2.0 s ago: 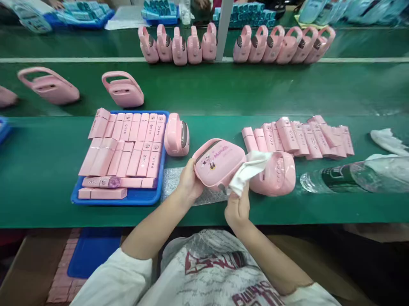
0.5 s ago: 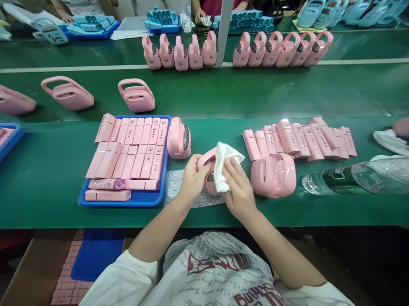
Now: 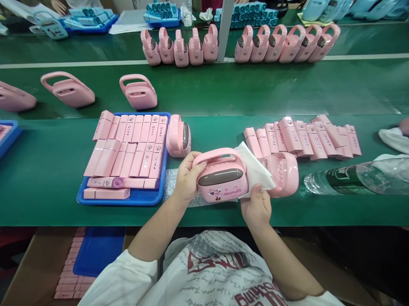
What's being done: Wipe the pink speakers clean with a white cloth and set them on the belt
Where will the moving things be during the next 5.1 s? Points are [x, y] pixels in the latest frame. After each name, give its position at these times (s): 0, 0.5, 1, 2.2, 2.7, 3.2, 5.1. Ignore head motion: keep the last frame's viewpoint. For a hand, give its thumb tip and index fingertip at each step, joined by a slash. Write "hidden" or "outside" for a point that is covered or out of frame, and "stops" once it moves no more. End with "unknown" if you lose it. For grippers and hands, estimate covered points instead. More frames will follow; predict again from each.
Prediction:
pink speaker with handle: [222, 178] [218, 175] [214, 161] [228, 120] [205, 91] [199, 89] [218, 82]
pink speaker with handle: [139, 93] [139, 93] [139, 93] [139, 93] [139, 93] [139, 93] [195, 198]
white cloth: [254, 169] [251, 174] [231, 183] [288, 153] [266, 132] [215, 110] hidden
pink rectangular microphone: [289, 134] [289, 134] [289, 134] hidden [260, 107] [212, 90] [233, 98]
left hand: [206, 161]/[205, 161] [206, 166]/[203, 164] [213, 164]/[210, 157] [238, 113]/[231, 112] [215, 77]/[209, 81] [188, 72]/[184, 70] [212, 182]/[208, 161]
right hand: [255, 186]/[233, 175] [242, 192]/[229, 181] [235, 199]/[225, 186] [291, 134]/[286, 133] [250, 114]/[256, 116] [209, 100]/[213, 100] unknown

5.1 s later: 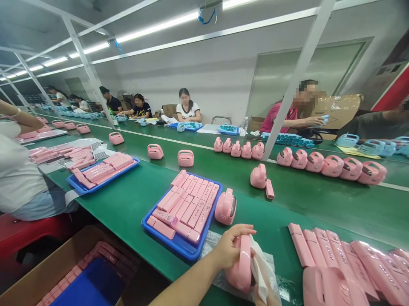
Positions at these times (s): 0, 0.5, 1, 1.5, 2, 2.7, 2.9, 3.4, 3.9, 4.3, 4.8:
pink speaker with handle: [240, 263] [243, 259] [243, 253] [242, 250] [267, 250] [257, 254] [258, 238] [263, 241] [262, 241] [259, 251] [255, 261]
white cloth: hidden [263, 255] [264, 251] [265, 274] outside [290, 270] [257, 273] [297, 279] [298, 276] [299, 282] [298, 274]
left hand: [259, 255]/[257, 232] [258, 251]/[258, 232] [257, 245]/[257, 230] [260, 241]/[258, 225] [276, 231]/[277, 218] [277, 235]/[282, 226] [272, 229]/[273, 217] [255, 202]/[256, 213] [260, 202]/[277, 224] [264, 212]/[279, 225] [257, 218]/[272, 220]

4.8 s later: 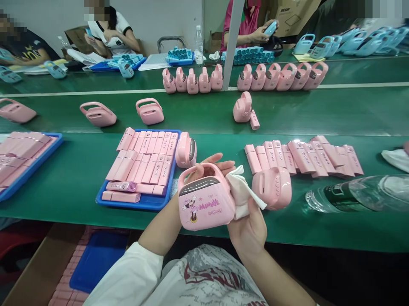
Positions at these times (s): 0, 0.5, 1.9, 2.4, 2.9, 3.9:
pink speaker with handle: [205, 199] [199, 190] [189, 111] hidden hidden [198, 111]
white cloth: [242, 191] [226, 197] [291, 147] [291, 148] [290, 155] [220, 104]
left hand: [202, 161]/[219, 156] [213, 161]/[219, 158] [193, 99]/[191, 97] unknown
right hand: [250, 195]/[237, 180] [229, 220]/[212, 201] [284, 138]/[290, 138] [285, 141]/[292, 141] [281, 148]/[287, 146] [218, 99]/[223, 96]

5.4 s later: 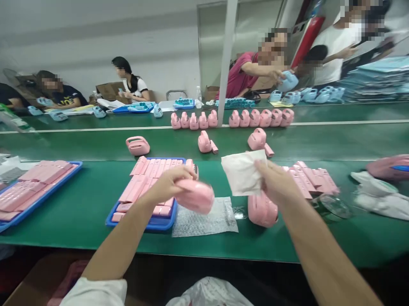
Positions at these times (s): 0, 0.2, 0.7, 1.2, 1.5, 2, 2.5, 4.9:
pink speaker with handle: [195, 196] [205, 220] [202, 217] [198, 214] [198, 216] [194, 215] [204, 219] [214, 240]
white cloth: [243, 173] [241, 192] [238, 203] [208, 206] [208, 204] [203, 214] [228, 204] [243, 228]
left hand: [190, 184]/[193, 183] [202, 200]/[212, 207] [206, 202]/[208, 192] [201, 195]/[202, 191] [200, 194]/[202, 194] [202, 196]/[204, 193] [205, 195]/[207, 193] [232, 210]/[235, 205]
right hand: [248, 157]/[244, 164] [243, 190]/[241, 182] [238, 203]/[230, 203] [208, 230]/[197, 215] [207, 226]/[196, 212] [205, 230]/[193, 215] [231, 203]/[220, 199] [244, 250]/[235, 224]

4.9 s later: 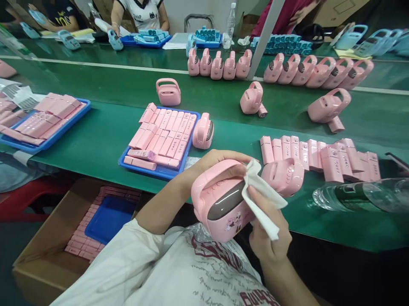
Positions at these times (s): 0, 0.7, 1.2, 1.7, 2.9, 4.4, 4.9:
pink speaker with handle: [224, 201] [223, 181] [228, 182] [231, 178] [222, 190] [205, 94] [213, 95]
pink speaker with handle: [169, 93] [169, 93] [169, 93] [169, 93] [169, 93] [169, 93] [183, 34]
white cloth: [261, 196] [222, 221] [251, 218] [261, 204] [297, 207] [260, 134] [222, 102]
pink rectangular microphone: [267, 150] [267, 150] [267, 150] [267, 150] [267, 150] [259, 143] [222, 109]
left hand: [255, 175]/[259, 171] [248, 153]/[249, 158] [246, 151]/[252, 160] [237, 153]/[248, 166] [224, 176]/[232, 168] [210, 84]/[209, 81] [181, 82]/[179, 85]
right hand: [256, 216]/[252, 190] [212, 234]/[205, 234] [221, 228]/[223, 217] [238, 214]/[248, 194] [335, 186]/[305, 212] [248, 123]/[251, 123] [220, 90]/[223, 91]

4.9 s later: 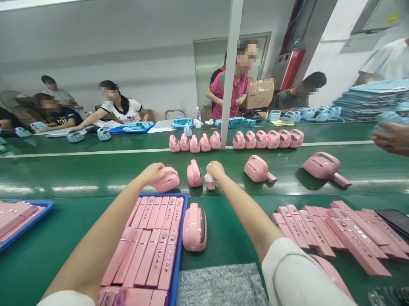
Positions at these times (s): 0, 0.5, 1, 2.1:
pink speaker with handle: [166, 179] [181, 212] [217, 287] outside
white cloth: [209, 178] [206, 174] [214, 167] [266, 286]
right hand: [205, 168]/[208, 167] [202, 166]/[205, 166] [207, 158]/[210, 160] outside/[256, 271]

